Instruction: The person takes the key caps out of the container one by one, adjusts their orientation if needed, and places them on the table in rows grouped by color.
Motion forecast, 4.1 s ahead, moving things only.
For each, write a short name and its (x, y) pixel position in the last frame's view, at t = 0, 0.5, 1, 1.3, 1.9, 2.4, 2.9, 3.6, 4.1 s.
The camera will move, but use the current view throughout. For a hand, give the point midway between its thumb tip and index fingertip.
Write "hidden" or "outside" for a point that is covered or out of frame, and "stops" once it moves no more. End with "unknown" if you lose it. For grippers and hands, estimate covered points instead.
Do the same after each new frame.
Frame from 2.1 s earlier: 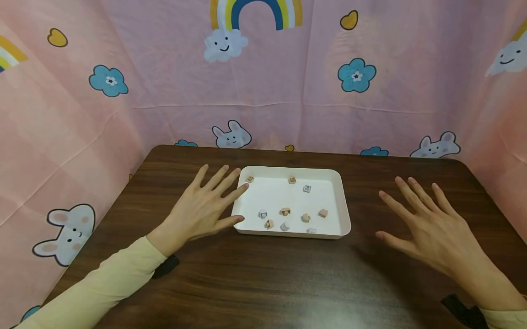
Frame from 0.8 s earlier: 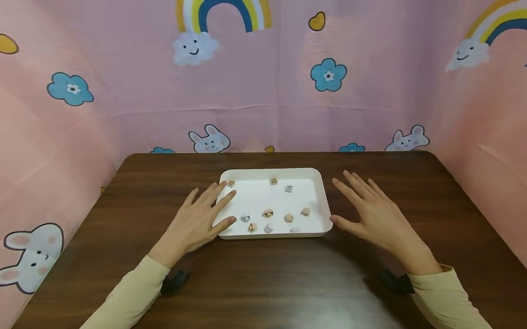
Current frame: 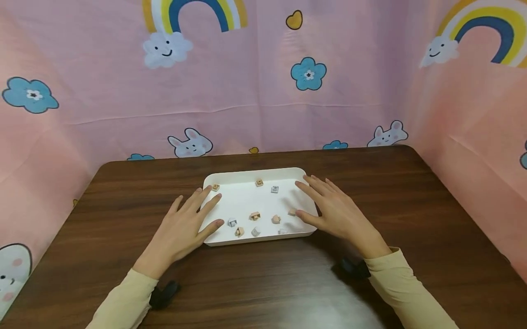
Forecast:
peach keycap: (292, 212) (292, 212) (292, 213) (291, 213) (294, 209) (268, 224) (248, 239) (223, 256) (219, 263)
left hand: (213, 208) (208, 212) (203, 220) (203, 221) (206, 219) stops
right hand: (288, 198) (283, 209) (285, 215) (285, 217) (285, 213) (260, 226) (239, 243) (215, 260) (212, 266)

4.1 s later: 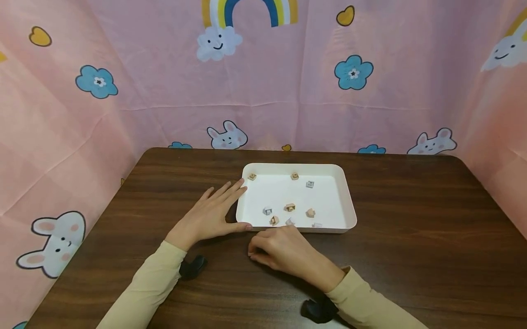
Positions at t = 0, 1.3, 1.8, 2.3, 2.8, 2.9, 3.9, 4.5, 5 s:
wider peach keycap: (290, 207) (290, 207) (290, 208) (290, 208) (291, 212) (291, 212) (284, 214) (267, 247) (263, 251)
right hand: (243, 255) (246, 238) (276, 206) (277, 208) (279, 213) (280, 213) (271, 214) (256, 250) (252, 251)

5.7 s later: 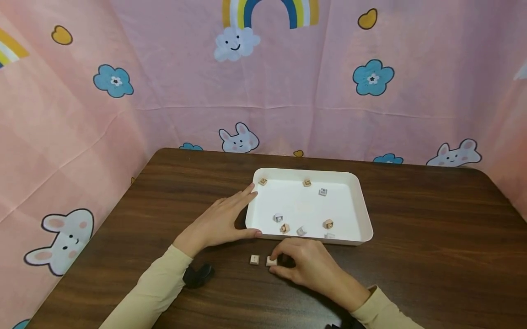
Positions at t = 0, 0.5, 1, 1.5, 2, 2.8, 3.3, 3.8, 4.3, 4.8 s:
right hand: (263, 264) (268, 248) (277, 231) (274, 227) (274, 232) (274, 231) (276, 233) stops

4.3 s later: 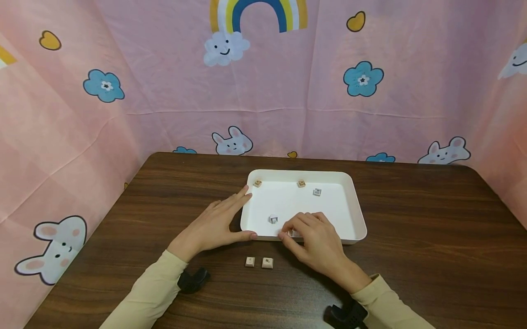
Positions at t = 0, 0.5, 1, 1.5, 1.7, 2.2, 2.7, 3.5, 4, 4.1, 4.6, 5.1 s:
peach keycap: (288, 232) (288, 231) (288, 223) (288, 234) (288, 235) (289, 232) (289, 247) (286, 264) stops
right hand: (274, 234) (273, 233) (276, 226) (274, 238) (273, 238) (276, 232) (279, 249) (274, 265) stops

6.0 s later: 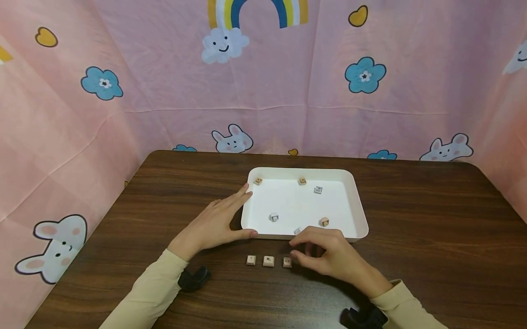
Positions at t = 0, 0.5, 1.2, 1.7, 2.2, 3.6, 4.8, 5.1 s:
peach keycap: (324, 222) hidden hidden (327, 219) (328, 220) (324, 225) (309, 257) (307, 261)
right hand: (283, 250) (298, 228) (311, 216) (312, 220) (313, 219) (316, 228) (302, 262) (300, 267)

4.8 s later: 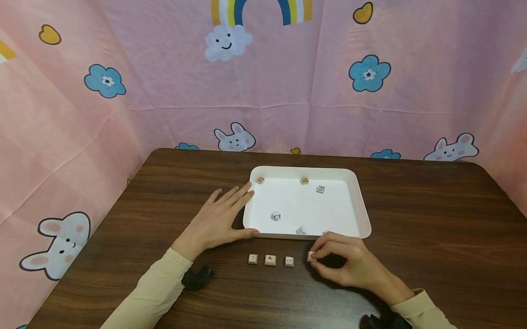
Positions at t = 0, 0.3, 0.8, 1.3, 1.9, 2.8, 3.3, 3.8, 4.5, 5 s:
right hand: (304, 262) (302, 267) (301, 268) (301, 268) (301, 266) (316, 213) (311, 186) (303, 169) (297, 174) (295, 182)

